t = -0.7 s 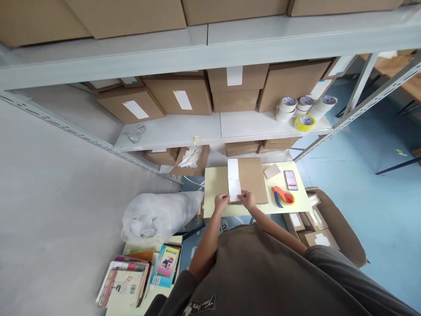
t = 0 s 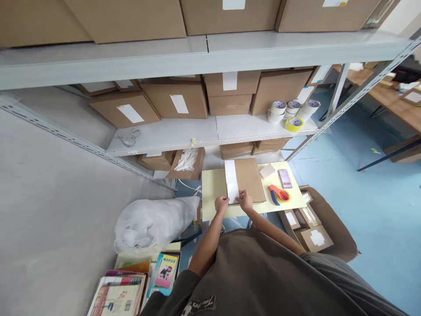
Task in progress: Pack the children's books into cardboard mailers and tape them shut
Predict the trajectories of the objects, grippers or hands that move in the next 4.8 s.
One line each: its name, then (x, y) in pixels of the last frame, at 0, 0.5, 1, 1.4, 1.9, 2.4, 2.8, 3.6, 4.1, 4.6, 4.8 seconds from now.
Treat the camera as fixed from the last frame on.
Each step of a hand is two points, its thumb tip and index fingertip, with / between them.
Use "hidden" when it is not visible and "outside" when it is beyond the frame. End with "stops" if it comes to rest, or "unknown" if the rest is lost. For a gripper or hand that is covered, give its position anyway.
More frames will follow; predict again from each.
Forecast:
taped brown cardboard box: (245, 180) (245, 180) (245, 180) (243, 181) (232, 180) (222, 179) (258, 166) (368, 227) (330, 239) stops
left hand: (228, 199)/(230, 202) (228, 196)/(228, 194) (235, 193)/(231, 184) (237, 195)/(232, 186) unknown
right hand: (237, 198)/(240, 195) (238, 198)/(238, 192) (255, 193)/(254, 187) (260, 191)/(259, 188) (244, 189)/(247, 185) (234, 193)/(231, 189) (286, 198)/(279, 188) outside/(409, 262) outside (393, 228)/(392, 221) (352, 203)/(349, 194)

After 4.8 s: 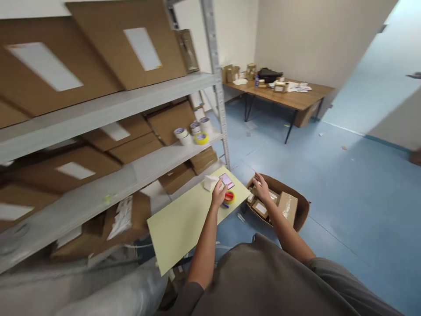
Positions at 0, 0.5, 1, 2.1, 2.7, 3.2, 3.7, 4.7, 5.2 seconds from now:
orange and blue tape dispenser: (228, 198) (228, 198) (222, 198) (197, 190) (180, 203) (176, 200) (174, 171) (171, 156) (171, 156)
left hand: (227, 185)/(223, 178) (182, 206)/(177, 200) (209, 210)/(203, 205) (179, 194)/(182, 191) (163, 208)/(167, 202) (150, 204)/(156, 203) (154, 186)/(145, 182) (144, 209)/(149, 211) (125, 284)/(113, 286)
right hand: (253, 179)/(254, 173) (205, 188)/(207, 179) (220, 198)/(222, 194) (197, 198)/(200, 188) (179, 212)/(183, 202) (175, 206)/(183, 200) (178, 176)/(178, 170) (168, 173)/(164, 169) (143, 232)/(133, 229)

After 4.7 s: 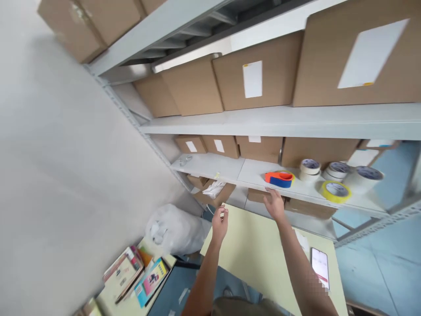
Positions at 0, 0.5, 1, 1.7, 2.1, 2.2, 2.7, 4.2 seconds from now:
cream book with red band and blue picture: (121, 277) (121, 277) (121, 277) (117, 280) (131, 276) (132, 278) (123, 281) (237, 226)
left hand: (226, 210)/(227, 213) (185, 243)/(183, 234) (105, 303)/(101, 296) (107, 299)/(106, 295) (124, 290)/(123, 288) unknown
right hand: (263, 195)/(263, 187) (213, 223)/(211, 212) (144, 267)/(142, 256) (129, 271)/(127, 262) (140, 274)/(139, 265) (141, 279)/(140, 269) (130, 286)/(132, 273) (246, 248)/(249, 227)

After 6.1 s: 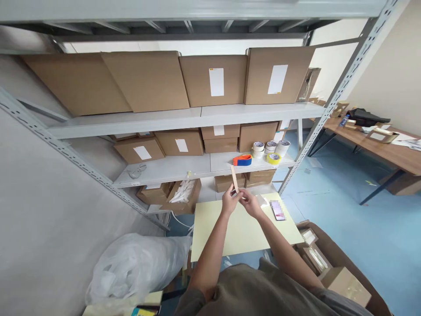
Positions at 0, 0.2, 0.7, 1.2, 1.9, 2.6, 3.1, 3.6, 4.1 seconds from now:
cream book with red band and blue picture: (235, 179) (237, 182) (245, 180) (241, 179) (234, 195) (228, 219) (214, 216) (205, 214) (205, 213)
left hand: (243, 193)/(236, 182) (236, 191)/(232, 180) (235, 188)/(231, 183) (238, 188)/(234, 178) (226, 202)/(224, 195) (226, 228)/(224, 222) (211, 226)/(209, 222) (201, 221)/(200, 217) (221, 203)/(219, 198)

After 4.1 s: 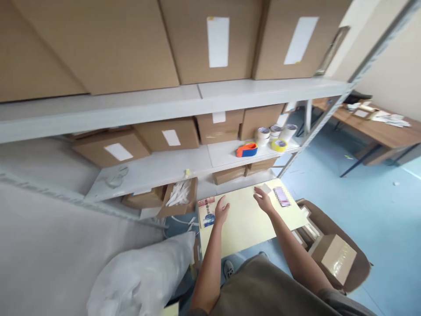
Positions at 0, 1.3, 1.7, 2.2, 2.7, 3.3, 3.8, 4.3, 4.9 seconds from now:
orange and blue tape dispenser: (247, 150) (250, 152) (265, 183) (277, 209) (282, 213) stops
left hand: (231, 201)/(226, 195) (239, 190)/(235, 183) (243, 198)/(241, 190) (249, 211)/(246, 204) (254, 210)/(251, 203) (213, 241)/(207, 233) outside outside outside
right hand: (254, 194)/(253, 188) (254, 156)/(251, 154) (272, 188)/(269, 187) (284, 214)/(280, 210) (287, 217)/(284, 215) (238, 211)/(233, 202) (164, 277)/(154, 269) (133, 309)/(132, 300) (126, 309)/(132, 311)

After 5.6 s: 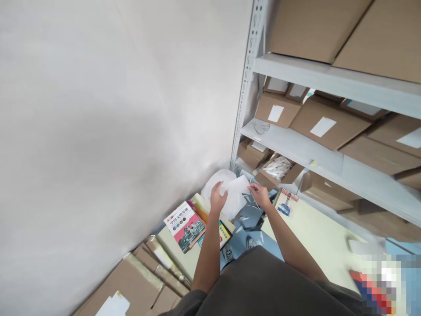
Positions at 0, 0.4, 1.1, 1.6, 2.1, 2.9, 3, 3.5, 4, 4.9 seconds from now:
translucent white wrapping sheet: (235, 190) (260, 191) (364, 237) (353, 244) (334, 241) (324, 235) (323, 236) (311, 241) (309, 238) (313, 238)
left hand: (226, 191)/(224, 182) (250, 196)/(248, 184) (330, 223)/(332, 222) (326, 238)/(321, 230) (321, 228)/(320, 230) (315, 234)/(317, 231) (312, 234)/(314, 230) (300, 245)/(296, 232) (295, 236)/(292, 224) (273, 202)/(273, 200)
right hand: (249, 186)/(247, 187) (278, 191)/(278, 195) (397, 261)/(393, 267) (388, 256)/(384, 267) (363, 244)/(364, 258) (331, 253)/(336, 265) (329, 255)/(335, 267) (328, 260)/(330, 256) (312, 247)/(313, 237) (281, 220)/(277, 211)

